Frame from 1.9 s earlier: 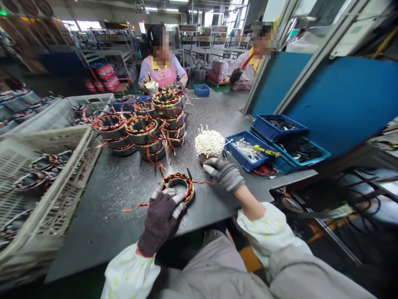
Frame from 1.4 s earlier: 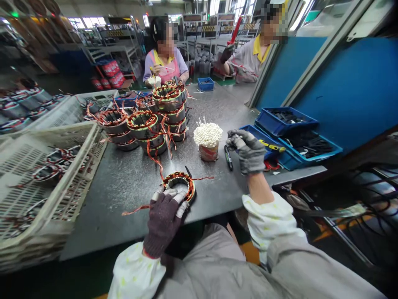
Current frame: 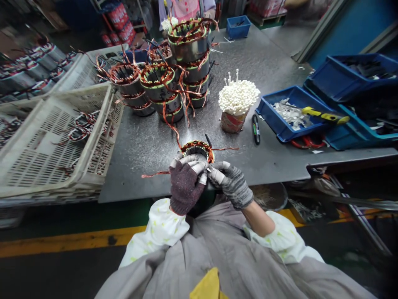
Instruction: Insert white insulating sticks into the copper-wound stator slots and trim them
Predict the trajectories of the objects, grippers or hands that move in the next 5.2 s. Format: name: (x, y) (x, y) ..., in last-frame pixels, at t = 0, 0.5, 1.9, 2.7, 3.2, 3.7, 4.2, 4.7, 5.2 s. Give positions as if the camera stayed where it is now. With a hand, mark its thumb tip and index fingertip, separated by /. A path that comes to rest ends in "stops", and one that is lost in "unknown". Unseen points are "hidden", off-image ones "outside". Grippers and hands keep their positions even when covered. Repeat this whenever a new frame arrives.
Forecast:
copper-wound stator: (197, 158) (197, 159) (196, 159) (195, 159) (195, 159) (204, 164) (202, 165) (195, 157) (195, 157)
thin white plastic stick: (208, 169) (208, 172) hidden hidden (212, 172) (208, 164) (205, 158) (205, 158) hidden
left hand: (204, 173)/(207, 167) (204, 175)/(207, 167) (206, 177)/(209, 169) (205, 176)/(207, 165) (201, 176)/(202, 166) (209, 186)/(212, 177) (209, 182)/(209, 178) (198, 173)/(205, 165) (199, 168)/(202, 158)
right hand: (210, 172)/(212, 172) (211, 173)/(212, 173) (211, 174)/(207, 170) (206, 175)/(210, 177) (211, 174)/(208, 177) (225, 157)/(218, 160) (214, 162)/(212, 167) (244, 118)/(243, 121) (273, 103)/(270, 108)

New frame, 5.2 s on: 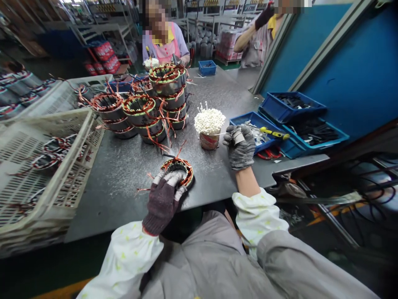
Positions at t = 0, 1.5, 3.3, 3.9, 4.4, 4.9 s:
thin white plastic stick: (218, 135) (197, 191) (205, 189) (193, 185) (206, 152) (206, 152)
left hand: (181, 187)/(183, 176) (185, 185)/(186, 176) (188, 184)/(188, 180) (186, 188)/(186, 182) (170, 192)/(177, 186) (178, 195)/(183, 190)
right hand: (234, 128)/(234, 131) (211, 211)/(208, 214) (210, 169)/(206, 173) (194, 183)/(192, 190) (191, 188)/(185, 182) (198, 174)/(195, 168)

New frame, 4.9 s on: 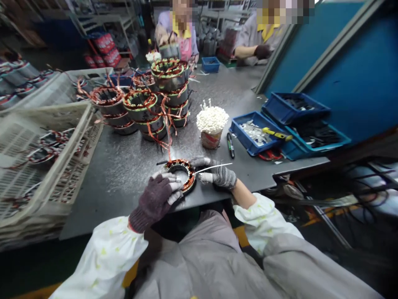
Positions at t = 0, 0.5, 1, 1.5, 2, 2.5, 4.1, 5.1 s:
copper-wound stator: (180, 177) (178, 179) (181, 175) (180, 173) (180, 173) (179, 173) (179, 173) (189, 172)
red-handled scissors: (271, 156) (271, 156) (271, 156) (271, 156) (271, 156) (271, 156) (271, 156) (262, 147)
thin white plastic stick: hidden hidden (205, 166) (196, 196) (190, 186) (192, 187) (192, 188) hidden
blue bin of white scraps: (256, 133) (256, 133) (256, 133) (256, 133) (256, 133) (256, 133) (256, 133) (248, 120)
left hand: (178, 193)/(183, 189) (186, 193)/(190, 187) (184, 190)/(189, 181) (185, 187)/(188, 180) (186, 184)/(183, 170) (182, 178)/(176, 172) (185, 187)/(186, 183) (188, 186)/(190, 180)
right hand: (199, 173)/(196, 167) (226, 125)/(226, 128) (219, 188)/(217, 188) (211, 218)/(204, 217) (199, 200)/(190, 200) (200, 195)/(193, 194) (198, 184)/(197, 194) (260, 145)/(270, 145)

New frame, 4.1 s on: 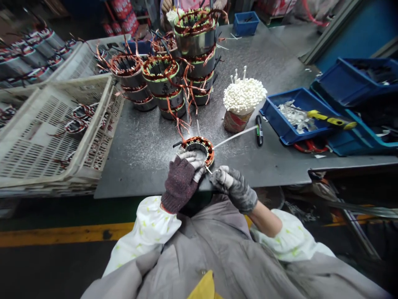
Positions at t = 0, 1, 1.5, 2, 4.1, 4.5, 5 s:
copper-wound stator: (197, 154) (203, 154) (205, 156) (202, 157) (200, 159) (197, 157) (142, 143)
red-handled scissors: (310, 147) (300, 134) (293, 148) (283, 169) (239, 179) (237, 163) (224, 144)
thin white plastic stick: (210, 171) hidden hidden hidden (204, 120) stops
blue bin of white scraps: (296, 115) (291, 96) (287, 101) stops
left hand: (202, 170)/(204, 166) (206, 169)/(210, 163) (207, 169)/(208, 167) (207, 173)/(205, 164) (184, 172)/(188, 161) (213, 170)/(215, 155) (146, 147)/(149, 136)
right hand: (219, 168)/(215, 178) (296, 132)/(310, 132) unknown

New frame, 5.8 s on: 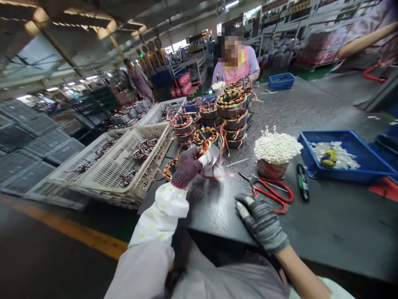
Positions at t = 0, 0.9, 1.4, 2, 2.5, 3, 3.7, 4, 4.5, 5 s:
copper-wound stator: (208, 155) (230, 199) (229, 197) (231, 197) stops
thin white plastic stick: hidden hidden hidden hidden (306, 157) (282, 294) (235, 219) (254, 206) (251, 223) (245, 217)
left hand: (210, 154)/(203, 160) (219, 199)/(226, 194) (230, 226)/(238, 214) (232, 214)/(239, 207) (236, 213)/(238, 204) (234, 211)/(237, 202) (234, 213)/(234, 206) (234, 213)/(237, 204) (234, 212)/(237, 203) (233, 206)/(233, 195)
right hand: (240, 203)/(236, 197) (239, 216)/(234, 206) (225, 220)/(232, 211) (298, 154)/(298, 150) (332, 147)/(329, 152) (281, 241)/(277, 235) (239, 213)/(235, 209) (276, 234)/(269, 232) (273, 267)/(266, 269) (258, 246)/(250, 247)

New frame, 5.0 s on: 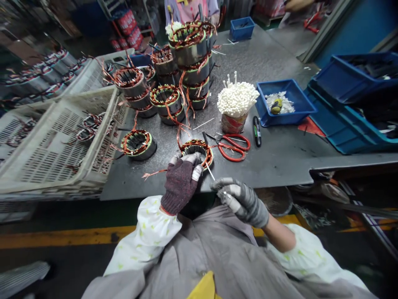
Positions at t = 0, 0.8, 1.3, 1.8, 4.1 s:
thin white plastic stick: (210, 172) (205, 167) (207, 167) (208, 167) (222, 175)
left hand: (198, 166)/(199, 155) (198, 163)/(197, 152) (202, 171)/(210, 161) (202, 171)/(208, 162) (204, 168)/(205, 163)
right hand: (222, 192)/(215, 195) (211, 172)/(209, 172) (209, 169)/(209, 170) (210, 169)/(213, 172) (233, 153)/(227, 159)

